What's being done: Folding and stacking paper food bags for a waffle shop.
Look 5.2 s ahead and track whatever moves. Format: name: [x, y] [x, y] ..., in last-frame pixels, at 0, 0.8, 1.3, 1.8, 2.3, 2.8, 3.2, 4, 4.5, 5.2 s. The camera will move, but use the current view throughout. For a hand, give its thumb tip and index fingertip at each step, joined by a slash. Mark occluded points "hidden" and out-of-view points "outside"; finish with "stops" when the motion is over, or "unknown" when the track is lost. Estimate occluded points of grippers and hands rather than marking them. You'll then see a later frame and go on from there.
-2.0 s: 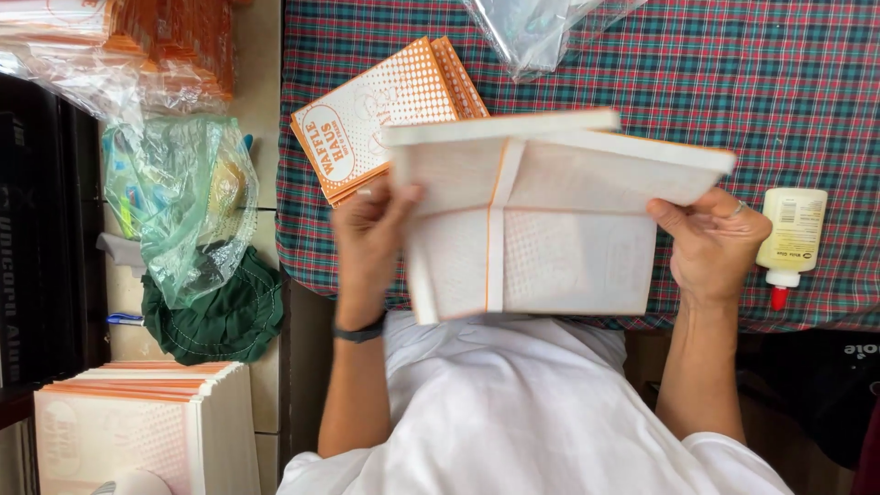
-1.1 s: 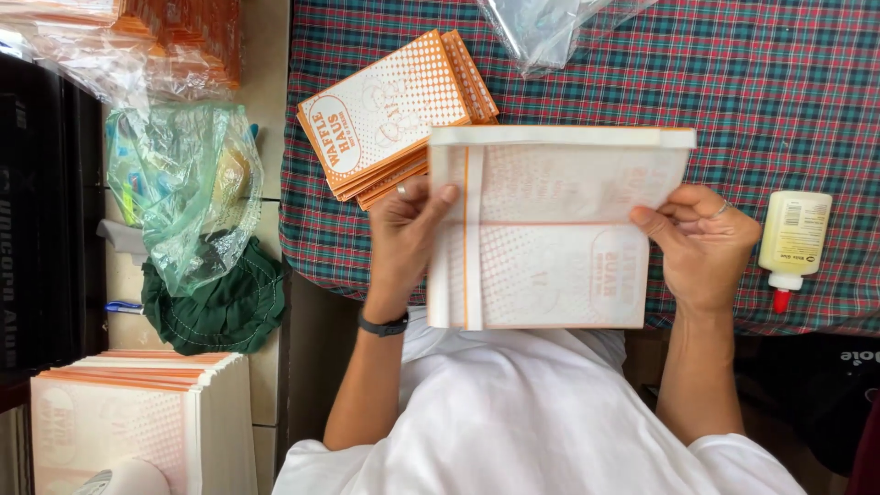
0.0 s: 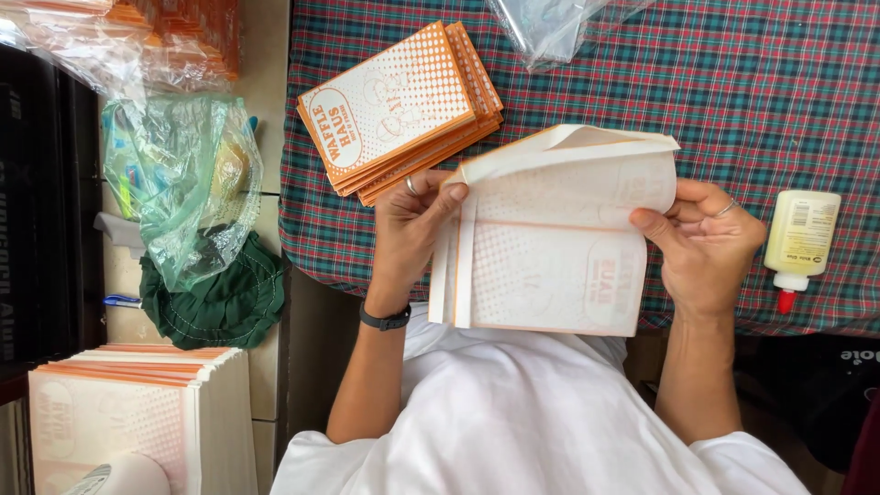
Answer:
bunch of orange and white paper bags: [543, 231] [581, 217] [567, 219] [554, 221] [554, 221] [554, 221] [554, 221] hidden hidden hidden
bunch of orange and white paper bags: [388, 99] [388, 99] [388, 99] [388, 99] [388, 99] [372, 113] [542, 86] [558, 260] [414, 211] [539, 246]
left hand: [459, 188]/[463, 187] [503, 173]/[498, 182] [511, 188]/[548, 157] [540, 236]/[534, 166] [540, 246]/[527, 166] [451, 134]/[447, 103] [371, 147]/[341, 65] [485, 234]/[494, 210] [340, 194]/[341, 217] [455, 217]/[467, 207]
right hand: [635, 210]/[660, 186] [651, 216]/[677, 175] [634, 203]/[622, 175] [538, 246]/[566, 184] [540, 257]/[575, 185] [577, 263]/[609, 182] [577, 258]/[657, 145] [635, 225]/[660, 204] [666, 211]/[688, 199] [621, 227]/[652, 210]

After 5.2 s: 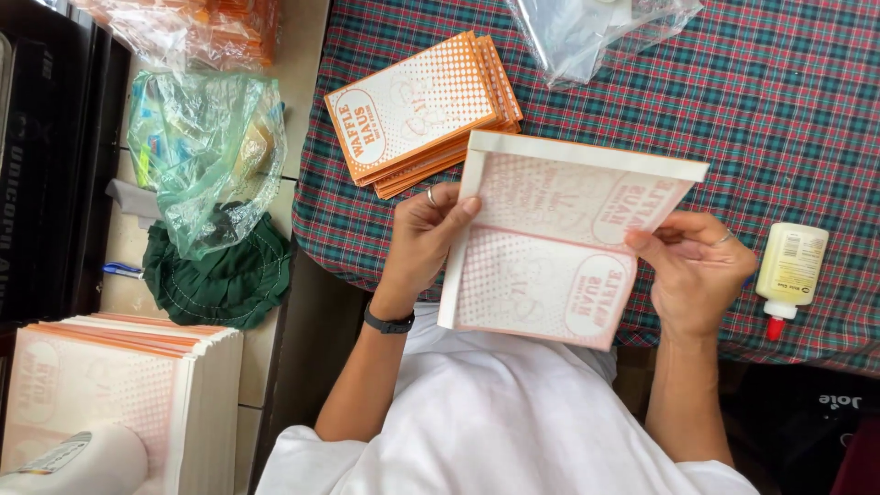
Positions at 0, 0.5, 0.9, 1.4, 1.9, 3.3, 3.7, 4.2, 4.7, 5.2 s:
bunch of orange and white paper bags: [553, 237] [373, 181] [545, 242] [497, 232] [420, 192] [761, 356] [615, 220] [464, 200] [506, 218] [472, 218]
orange and white paper bag: hidden hidden hidden [597, 246] [608, 232] [579, 237] hidden hidden hidden hidden
orange and white paper bag: hidden hidden hidden hidden hidden hidden hidden [616, 225] [624, 248] hidden
left hand: [474, 204]/[485, 196] [288, 176]/[289, 191] [458, 202]/[465, 202] [435, 199]/[446, 199] [361, 185]/[343, 200] [542, 228]/[517, 221] [544, 202]/[547, 213] [414, 176]/[405, 201] [417, 188]/[419, 197] [444, 191]/[443, 210]
right hand: [627, 232]/[658, 218] [658, 231]/[658, 234] [620, 239]/[642, 217] [652, 224]/[667, 210] [674, 221]/[685, 209] [875, 282]/[856, 295] [690, 217]/[720, 198] [688, 209]/[717, 202] [657, 217]/[657, 208] [668, 216]/[696, 199]

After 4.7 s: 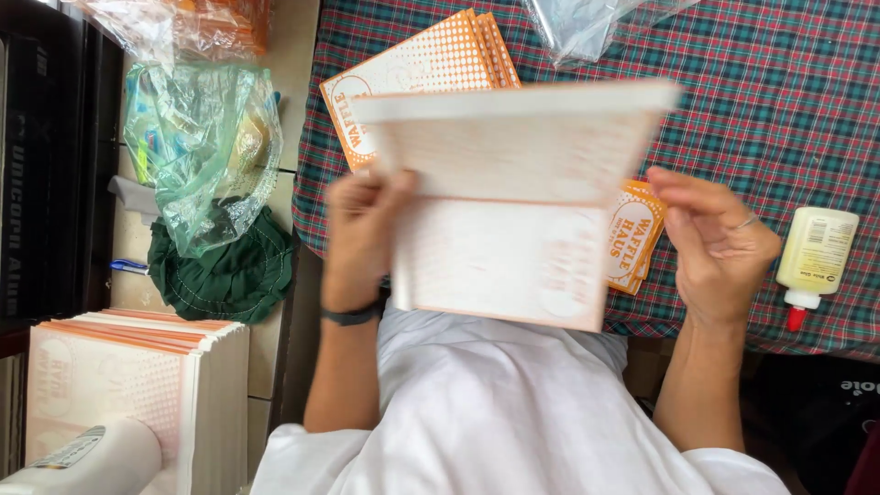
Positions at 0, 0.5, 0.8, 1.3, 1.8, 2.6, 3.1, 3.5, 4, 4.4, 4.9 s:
bunch of orange and white paper bags: [509, 206] [474, 207] [334, 143] [609, 227] [582, 218] [582, 218] [582, 218] [582, 218] [582, 218] hidden hidden
bunch of orange and white paper bags: [406, 66] [406, 66] [406, 66] [406, 66] [406, 66] [406, 66] [401, 98] [478, 105] [524, 232] [561, 228] [563, 227]
orange and white paper bag: hidden [604, 221] [585, 217] hidden hidden hidden hidden hidden hidden hidden hidden
left hand: [412, 179]/[415, 189] [442, 182]/[441, 201] [239, 156]/[249, 142] [532, 172]/[559, 158] [574, 204]/[593, 154] [575, 252]/[573, 167] [467, 120]/[462, 47] [396, 72]/outside [276, 209]/[406, 144] [485, 191]/[490, 201] [473, 190]/[458, 222]
right hand: [668, 204]/[668, 194] [681, 202]/[712, 183] [662, 206]/[654, 212] [699, 211]/[730, 199] [624, 228]/[638, 181] [557, 248]/[609, 178] [583, 262]/[620, 183] [608, 241]/[628, 181] [595, 226]/[619, 192] [631, 209]/[654, 193] [648, 211]/[677, 172]

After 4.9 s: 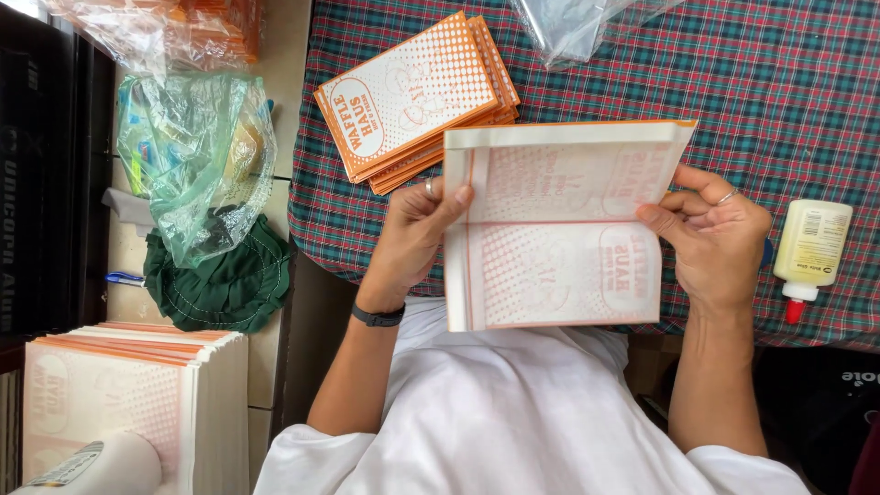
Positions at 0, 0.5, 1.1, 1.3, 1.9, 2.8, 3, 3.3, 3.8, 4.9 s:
bunch of orange and white paper bags: [557, 224] [363, 178] [519, 238] [419, 205] [549, 231] [467, 219] [542, 235] [539, 231] [553, 219] [591, 197]
orange and white paper bag: hidden hidden [578, 242] [594, 222] hidden hidden hidden hidden hidden hidden
left hand: [467, 192]/[453, 223] [267, 176]/[273, 197] [449, 198]/[455, 215] [342, 182]/[345, 197] [468, 192]/[470, 216] [378, 191]/[374, 211] [459, 198]/[476, 196] [433, 192]/[444, 197] [446, 194]/[446, 214] [499, 169]/[502, 185]
right hand: [642, 208]/[669, 169] [659, 208]/[647, 213] [656, 223]/[693, 195] [689, 215]/[701, 216] [621, 221]/[658, 203] [651, 213]/[653, 195] [621, 221]/[652, 204] [653, 209]/[678, 198] [679, 213]/[708, 199] [702, 193]/[731, 183]

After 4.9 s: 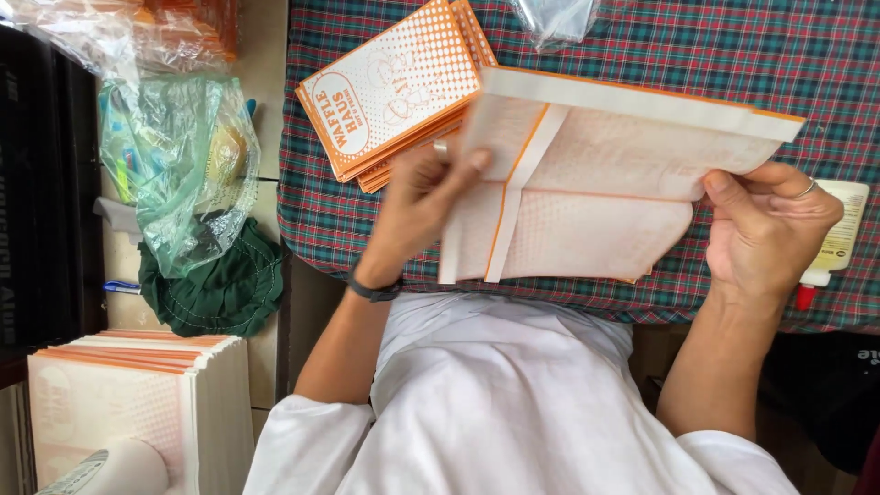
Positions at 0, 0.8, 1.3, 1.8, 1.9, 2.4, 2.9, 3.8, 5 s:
bunch of orange and white paper bags: [584, 186] [565, 220] [427, 200] [510, 235] [552, 232] [414, 201] [543, 227] [568, 205] [568, 205]
orange and white paper bag: hidden hidden [603, 210] [636, 233] hidden hidden hidden hidden hidden
left hand: [484, 161]/[489, 177] [468, 192]/[481, 191] [363, 172]/[354, 195] [403, 190]/[410, 193] [457, 191]/[472, 186] [344, 175]/[340, 198] [442, 175]/[448, 180] [563, 202]/[555, 132] [448, 121]/[426, 45]
right hand: [706, 175]/[736, 163] [651, 234]/[677, 181] [674, 194]/[704, 180] [683, 215]/[678, 174] [651, 238]/[687, 182] [702, 187]/[722, 186] [723, 241]/[704, 166] [575, 206]/[594, 147] [555, 239]/[617, 149]

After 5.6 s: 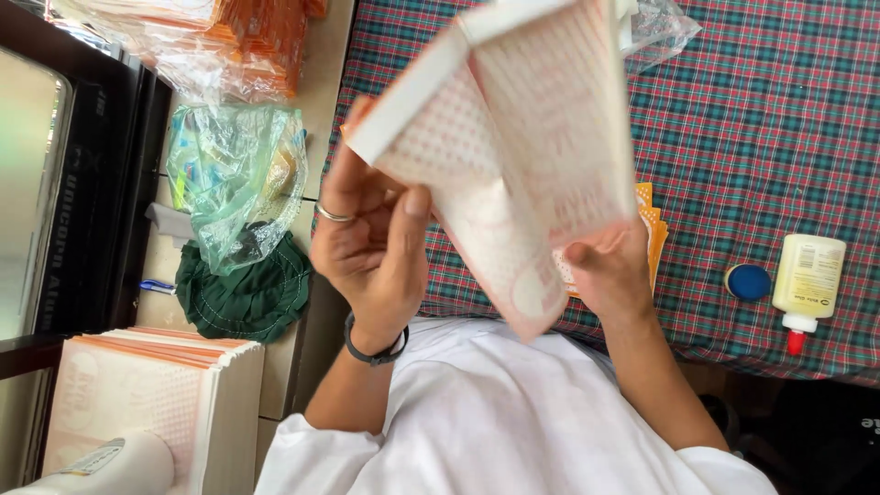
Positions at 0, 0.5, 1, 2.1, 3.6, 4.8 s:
bunch of orange and white paper bags: [509, 151] [574, 244] [567, 230] [576, 243] [530, 239] [586, 225]
left hand: [415, 193]/[352, 125] [491, 234]/[504, 205] [496, 207]/[508, 187] [491, 208]/[502, 195] [402, 200]/[405, 190] [489, 193]/[501, 199]
right hand: [570, 251]/[562, 180] [624, 249]/[631, 200] [628, 218]/[647, 202] [638, 238]/[665, 225] [676, 239]/[702, 223] [688, 229]/[707, 210]

